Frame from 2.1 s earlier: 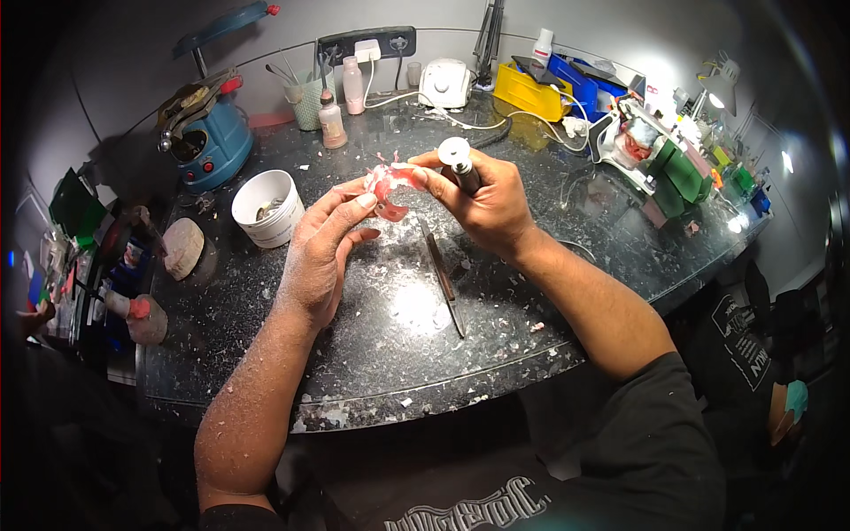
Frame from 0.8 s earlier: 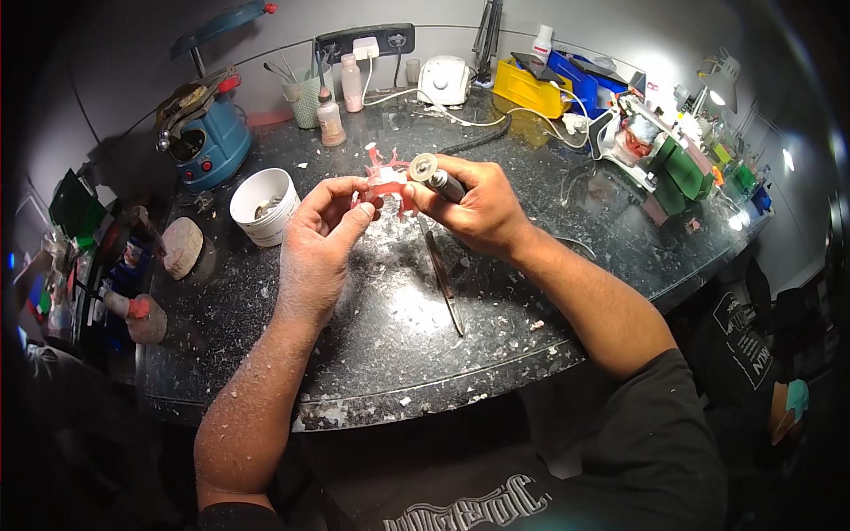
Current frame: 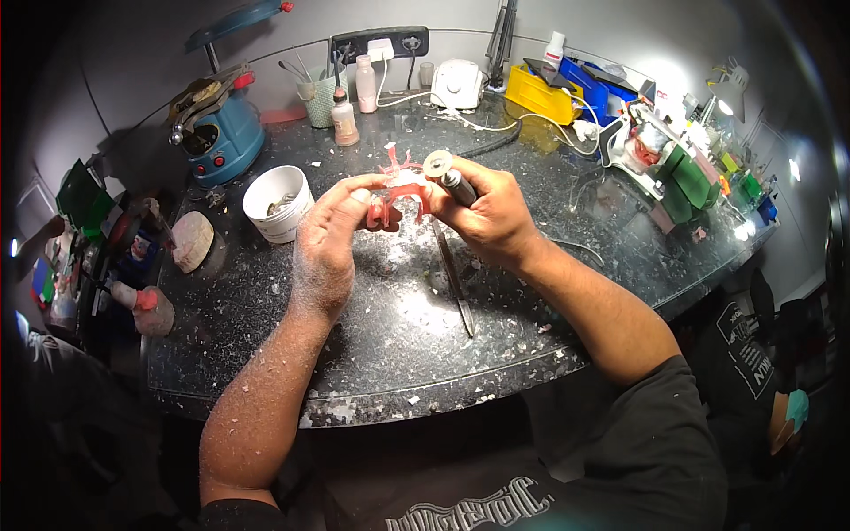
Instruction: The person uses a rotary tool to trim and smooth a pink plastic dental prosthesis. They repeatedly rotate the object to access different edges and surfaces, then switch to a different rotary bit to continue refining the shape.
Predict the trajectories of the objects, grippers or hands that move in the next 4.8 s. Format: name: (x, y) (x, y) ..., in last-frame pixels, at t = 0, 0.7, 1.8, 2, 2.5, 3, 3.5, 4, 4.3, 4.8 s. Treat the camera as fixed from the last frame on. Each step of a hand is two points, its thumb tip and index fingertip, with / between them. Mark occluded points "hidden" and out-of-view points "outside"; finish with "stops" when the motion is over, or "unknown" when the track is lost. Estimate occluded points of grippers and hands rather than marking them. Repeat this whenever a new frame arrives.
pink dental prosthesis: (404, 190) (396, 207) (381, 238) (381, 239) (381, 237) (381, 237) (388, 212) (395, 198) (396, 191) (398, 164)
gray rotary tool handpiece: (458, 187) (451, 206) (446, 219) (446, 219) (445, 219) (445, 221) (457, 207) (464, 194) (460, 198) (457, 195)
cutting disc bit: (437, 165) (423, 193) (405, 227) (405, 228) (404, 227) (404, 231) (429, 206) (445, 178) (440, 190) (431, 172)
left hand: (362, 191)/(386, 186) (380, 211)/(393, 203) (373, 214)/(377, 224) (372, 215)/(374, 224) (370, 216)/(373, 223) (364, 213)/(372, 221) (364, 199)/(371, 193) (381, 203)/(390, 190) (372, 188)/(386, 182) (390, 200)/(393, 184)
right hand: (423, 198)/(425, 187) (417, 222)/(415, 190) (422, 235)/(441, 209) (427, 235)/(440, 210) (428, 235)/(442, 212) (431, 236)/(443, 213) (421, 223)/(428, 197) (414, 208)/(419, 174) (420, 213)/(415, 177) (412, 202)/(420, 166)

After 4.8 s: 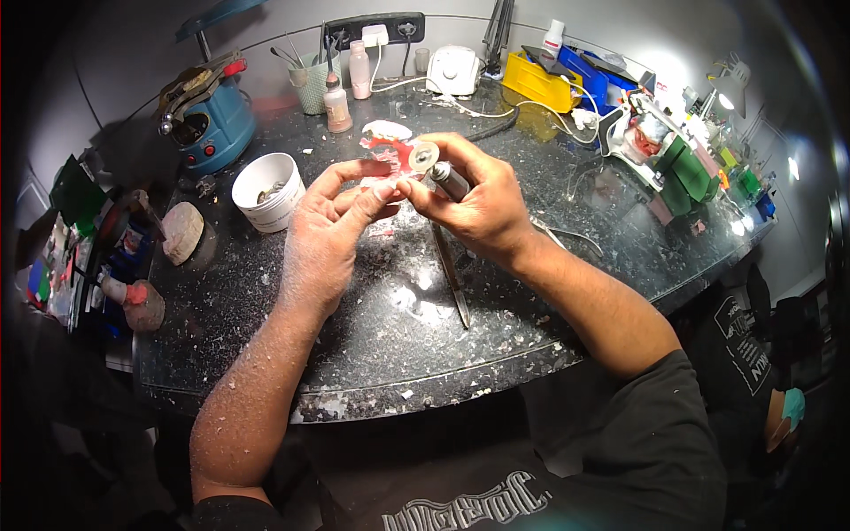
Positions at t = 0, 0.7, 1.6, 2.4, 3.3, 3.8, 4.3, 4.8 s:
pink dental prosthesis: (389, 149) (394, 152) (405, 177) (384, 152) (382, 160) (383, 159) (384, 159) (374, 160)
gray rotary tool handpiece: (450, 181) (449, 180) (463, 166) (468, 155) (465, 152) (470, 155) (467, 156) (459, 151)
cutting disc bit: (424, 157) (423, 163) (443, 134) (447, 121) (447, 115) (452, 120) (447, 122) (433, 111)
left hand: (380, 186)/(384, 169) (394, 196)/(394, 178) (377, 177)/(372, 156) (373, 180)/(365, 162) (367, 178)/(367, 162) (373, 180)/(363, 147) (360, 170)/(368, 160) (345, 171)/(362, 174)
right hand: (403, 188)/(412, 151) (420, 189)/(429, 157) (414, 171)/(415, 154) (422, 159)/(422, 143) (416, 169)/(413, 137) (418, 168)/(413, 135) (419, 166)/(417, 151) (422, 150)/(417, 176)

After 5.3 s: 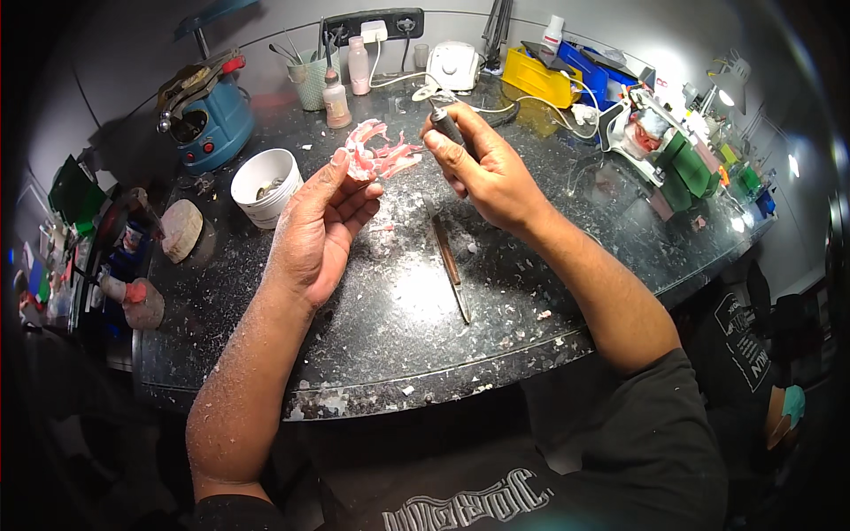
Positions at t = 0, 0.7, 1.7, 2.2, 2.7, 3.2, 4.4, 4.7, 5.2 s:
pink dental prosthesis: (361, 151) (369, 149) (370, 155) (371, 156) (369, 156) (372, 158) (378, 177) (356, 201) (356, 201)
gray rotary tool handpiece: (452, 134) (444, 170) (442, 174) (442, 175) (442, 178) (442, 174) (463, 143) (486, 187) (455, 192)
cutting disc bit: (425, 93) (395, 161) (391, 170) (391, 169) (390, 174) (392, 169) (428, 108) hidden hidden
left hand: (338, 158)/(350, 162) (352, 161)/(365, 159) (357, 164)/(368, 166) (356, 163)/(369, 163) (357, 163)/(369, 164) (354, 165)/(368, 161) (358, 202)/(358, 177) (356, 213)/(358, 181) (497, 212)/(471, 235)
right hand: (422, 146)/(427, 139) (402, 198)/(444, 175) (400, 199)/(443, 182) (400, 202)/(447, 183) (402, 201)/(437, 184) (401, 199)/(442, 185) (430, 151)/(439, 142) (443, 117)/(436, 135) (472, 147)/(418, 150)

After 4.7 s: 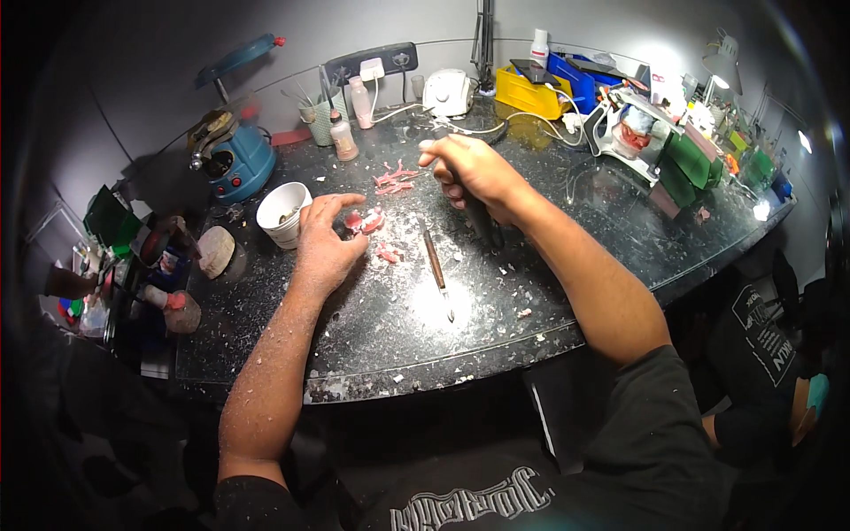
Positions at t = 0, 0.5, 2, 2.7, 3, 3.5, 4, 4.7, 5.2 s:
gray rotary tool handpiece: (471, 202) (435, 208) (276, 179) (449, 171) (446, 169) (442, 167) (454, 172) (441, 176) (430, 179)
white plastic cup of bits: (284, 214) (284, 214) (284, 214) (284, 214) (284, 214) (263, 246) (265, 308) (284, 333) (273, 324)
left hand: (365, 232)/(365, 205) (473, 222)/(452, 243) (299, 159)/(307, 174) (463, 196)/(466, 202) (406, 185)/(424, 200) (467, 213)/(475, 203) (472, 189)/(500, 203) (493, 221)/(512, 232) (475, 207)/(480, 218)
right hand: (427, 145)/(425, 161) (442, 169)/(404, 176) (492, 156)/(498, 150) (523, 91)/(521, 77) (327, 220)/(310, 197) (308, 261)/(294, 260) (292, 349)/(288, 333) (303, 309)/(299, 317) (311, 123)/(313, 125)

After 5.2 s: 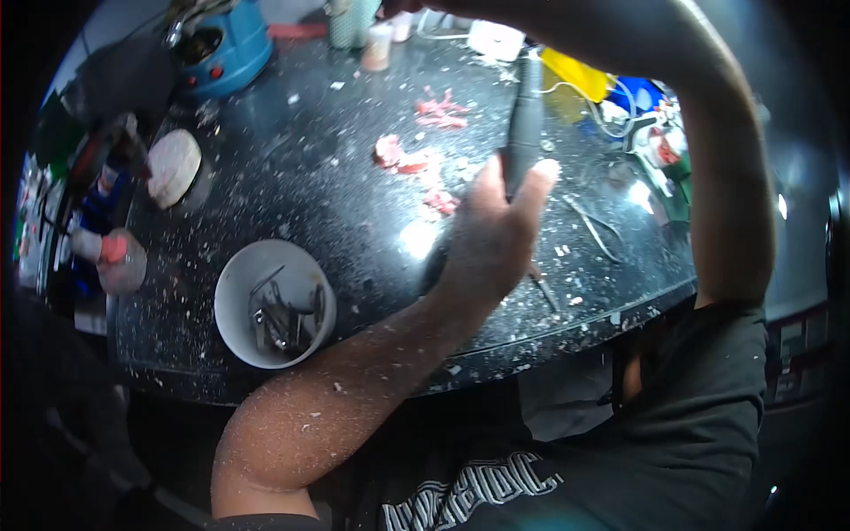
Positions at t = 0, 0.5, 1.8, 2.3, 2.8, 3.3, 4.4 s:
gray rotary tool handpiece: (523, 133) (634, 249) (532, 159) (535, 155) (539, 156) (566, 187) (605, 133)
small metal grinding bur: hidden hidden (581, 102) (582, 103) (584, 88) (653, 198) (537, 94)
left hand: (577, 188)/(565, 197) (631, 271)/(608, 274) (525, 159)/(510, 207) (526, 166)/(509, 200) (553, 195)/(533, 181) (529, 208)/(532, 188) (413, 116)/(409, 47)
right hand: (487, 1)/(454, 4) (497, 115)/(490, 103) (606, 97)/(597, 80) (601, 98)/(594, 82) (540, 135)/(550, 149) (641, 126)/(606, 207) (571, 115)/(543, 92)

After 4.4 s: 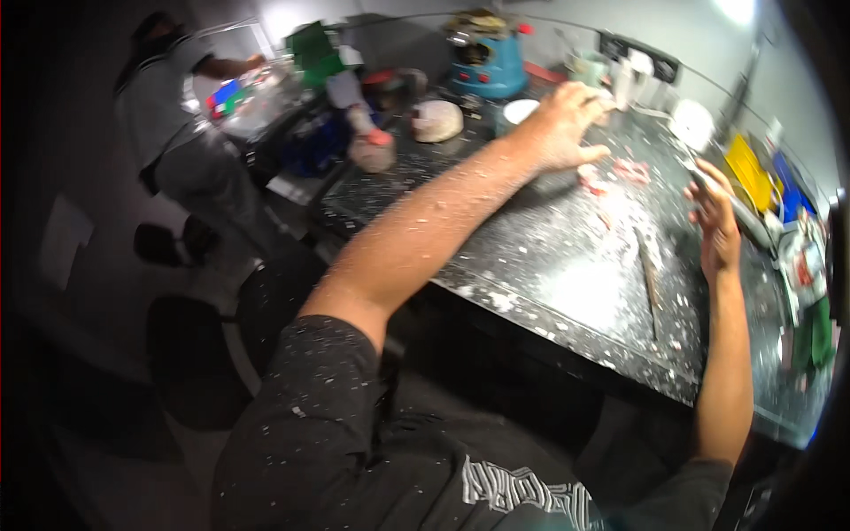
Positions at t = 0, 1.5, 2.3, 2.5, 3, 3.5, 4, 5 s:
pink dental prosthesis: (591, 179) (641, 189) (632, 180) stops
gray rotary tool handpiece: (737, 210) (691, 241) (685, 262) stops
small metal grinding bur: (691, 165) (664, 148) (647, 176) stops
left hand: (603, 156)/(607, 106) (634, 194)/(639, 183) (632, 176)/(629, 173) stops
right hand: (711, 186)/(697, 166) (650, 204)/(662, 173) (653, 211)/(661, 189) (653, 212)/(661, 191) (651, 216)/(657, 194) stops

